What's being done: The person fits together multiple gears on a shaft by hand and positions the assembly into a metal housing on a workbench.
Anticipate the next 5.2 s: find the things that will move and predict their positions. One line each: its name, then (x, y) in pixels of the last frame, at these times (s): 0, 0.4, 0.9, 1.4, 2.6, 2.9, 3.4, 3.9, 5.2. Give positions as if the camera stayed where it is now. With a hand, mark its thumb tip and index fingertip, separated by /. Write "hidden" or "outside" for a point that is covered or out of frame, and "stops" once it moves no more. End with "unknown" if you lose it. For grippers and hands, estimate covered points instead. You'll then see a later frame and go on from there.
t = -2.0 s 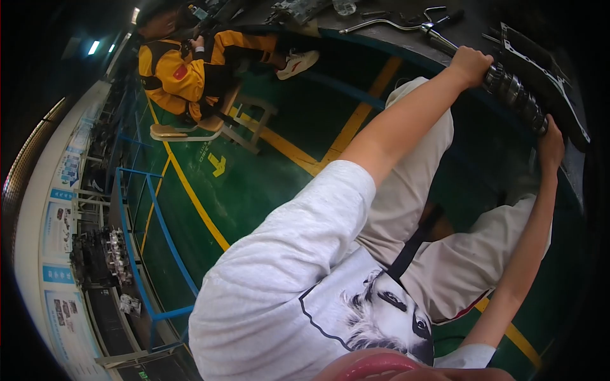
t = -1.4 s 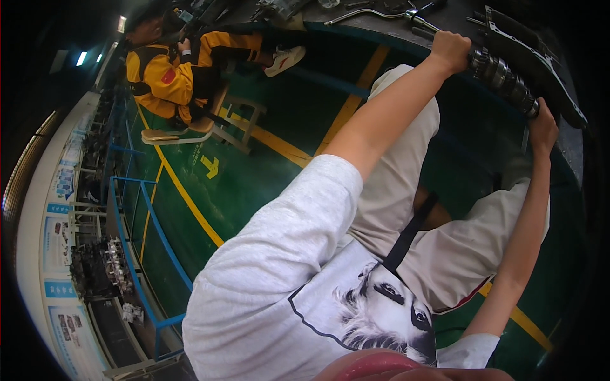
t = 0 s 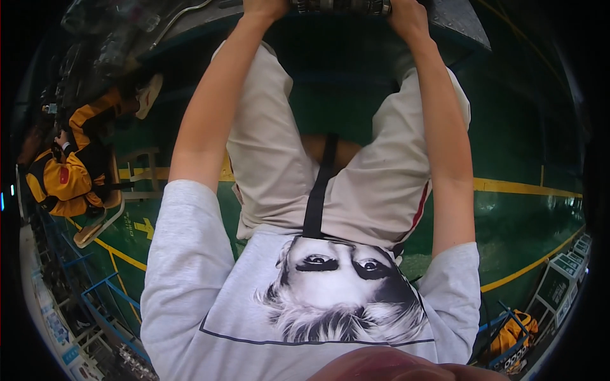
long steel shaft with stacked gears: (329, 5) (329, 1) outside (331, 1) outside outside outside outside outside
short steel shaft with gear and bearing: (383, 7) (385, 4) (384, 1) (386, 2) outside (387, 1) outside outside (422, 12)
right hand: (388, 3)/(390, 2) outside outside outside outside outside outside outside (436, 18)/(431, 6)

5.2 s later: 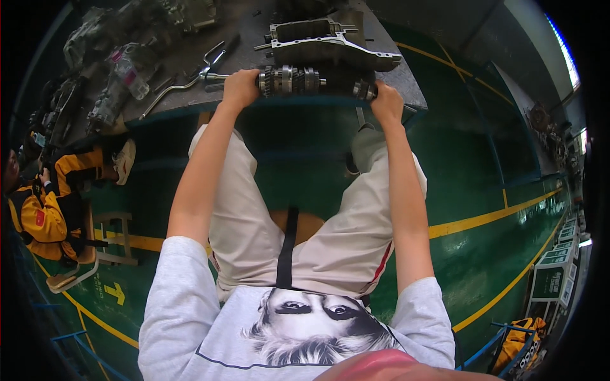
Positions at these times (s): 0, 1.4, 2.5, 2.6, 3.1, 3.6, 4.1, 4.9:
long steel shaft with stacked gears: (284, 81) (285, 83) (295, 88) (294, 87) (294, 78) (298, 79) (296, 81) (287, 79)
short steel shaft with gear and bearing: (366, 90) (329, 85) (337, 92) (336, 92) (338, 82) (341, 83) (341, 86) (330, 82)
right hand: (378, 93)/(374, 83) (341, 82)/(337, 80) (346, 88)/(341, 81) (346, 88)/(341, 81) (349, 79)/(343, 72) (349, 81)/(344, 71) (350, 85)/(344, 74) (338, 80)/(334, 75)

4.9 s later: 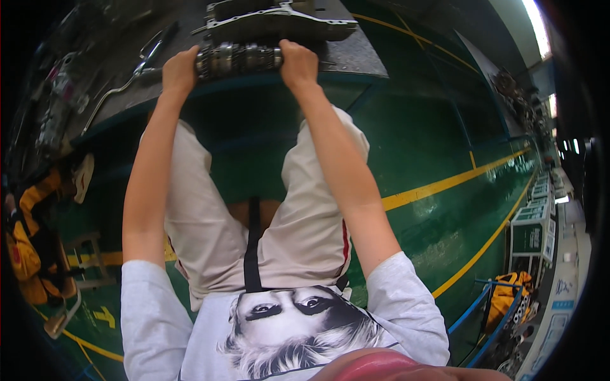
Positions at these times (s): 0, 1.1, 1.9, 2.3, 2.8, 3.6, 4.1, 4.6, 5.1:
short steel shaft with gear and bearing: (276, 57) (264, 59) (289, 60) (287, 61) (286, 63) (286, 56) (284, 58) (280, 65) (287, 66)
left hand: (192, 64)/(197, 52) (184, 70)/(191, 51) (199, 80)/(199, 68) (187, 83)/(189, 70) (172, 88)/(169, 73) (170, 78)/(163, 73) (158, 70)/(154, 77) (170, 76)/(158, 74) (168, 80)/(163, 79)
right hand: (286, 55)/(281, 49) (274, 60)/(272, 57) (296, 64)/(290, 51) (295, 66)/(292, 52) (293, 69)/(293, 55) (291, 65)/(292, 51) (296, 63)/(294, 52) (291, 72)/(290, 59) (295, 68)/(288, 53)

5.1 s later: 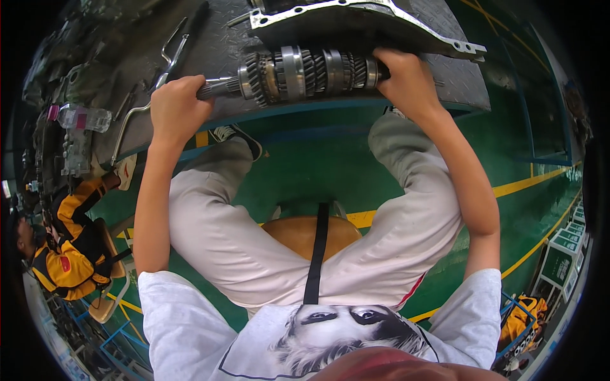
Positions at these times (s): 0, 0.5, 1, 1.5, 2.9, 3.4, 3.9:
long steel shaft with stacked gears: (295, 73) (325, 63) (318, 46) (271, 59) (308, 67) (289, 71) (286, 64)
short steel shaft with gear and bearing: (371, 72) (404, 82) (398, 87) (333, 64) (386, 68) (366, 69) (353, 64)
left hand: (205, 92)/(198, 91) (155, 66)/(151, 58) (125, 32)/outside (179, 62)/(181, 60) (227, 81)/(216, 75) (216, 84)/(209, 77) (206, 82)/(198, 72)
right hand: (382, 77)/(373, 55) (387, 84)/(388, 67) (379, 90)/(383, 75) (346, 74)/(346, 66) (384, 70)/(377, 56) (373, 74)/(368, 65) (365, 90)/(358, 67)

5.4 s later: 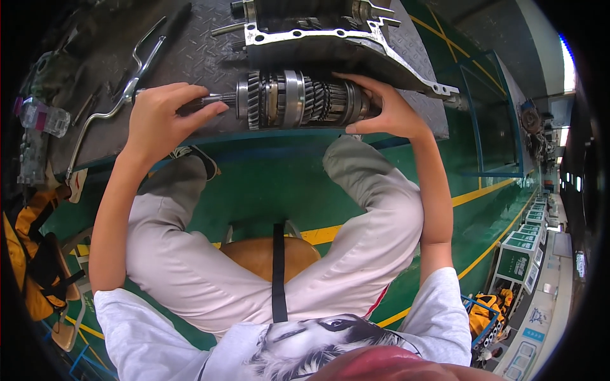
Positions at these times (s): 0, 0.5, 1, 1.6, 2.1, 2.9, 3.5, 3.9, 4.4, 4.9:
long steel shaft with stacked gears: (292, 99) (295, 100) (303, 105) (306, 107) (306, 110) (296, 112) (262, 97) (255, 93) (247, 92) (242, 89)
short steel shaft with gear and bearing: (364, 104) (367, 103) (375, 106) (377, 108) (378, 110) (360, 109) (314, 91) (304, 87) (299, 87) (291, 85)
left hand: (214, 109)/(201, 95) (224, 138)/(232, 71) (237, 132)/(246, 81) (234, 136)/(247, 84) (229, 143)/(247, 87) (219, 140)/(235, 91) (207, 114)/(211, 79) (204, 112)/(207, 78) (202, 111)/(191, 86) (195, 111)/(188, 85)
right hand: (348, 132)/(336, 79) (350, 134)/(348, 85) (360, 138)/(358, 89) (363, 146)/(358, 92) (364, 149)/(359, 97) (332, 144)/(340, 93) (300, 132)/(303, 85) (292, 122)/(296, 80) (289, 122)/(302, 83) (285, 122)/(298, 86)

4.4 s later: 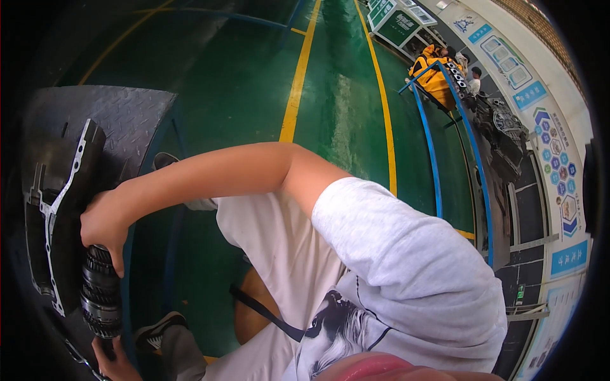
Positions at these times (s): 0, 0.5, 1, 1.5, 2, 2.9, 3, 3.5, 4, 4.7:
long steel shaft with stacked gears: (101, 297) (100, 299) (99, 299) (99, 298) (99, 298) (102, 299) (103, 299) (103, 297) (105, 293) (102, 284)
short steel shaft with gear and bearing: (99, 253) (97, 260) (97, 260) (98, 260) (97, 262) (99, 261) (99, 260) (99, 258) (108, 241) (109, 226)
left hand: (114, 334)/(97, 333) (115, 337)/(97, 334) (115, 336)/(95, 333) (118, 332)/(97, 332) (116, 331)/(98, 329) (114, 335)/(105, 326) (114, 335)/(106, 328) (118, 336)/(106, 331) (124, 330)/(106, 328) (122, 326)/(109, 331)
right hand: (123, 275)/(99, 244) (124, 278)/(100, 249) (124, 274)/(102, 248) (123, 272)/(102, 247) (121, 270)/(103, 249) (124, 270)/(104, 248) (126, 270)/(106, 246) (125, 268)/(104, 244) (127, 259)/(101, 237) (122, 239)/(96, 229)

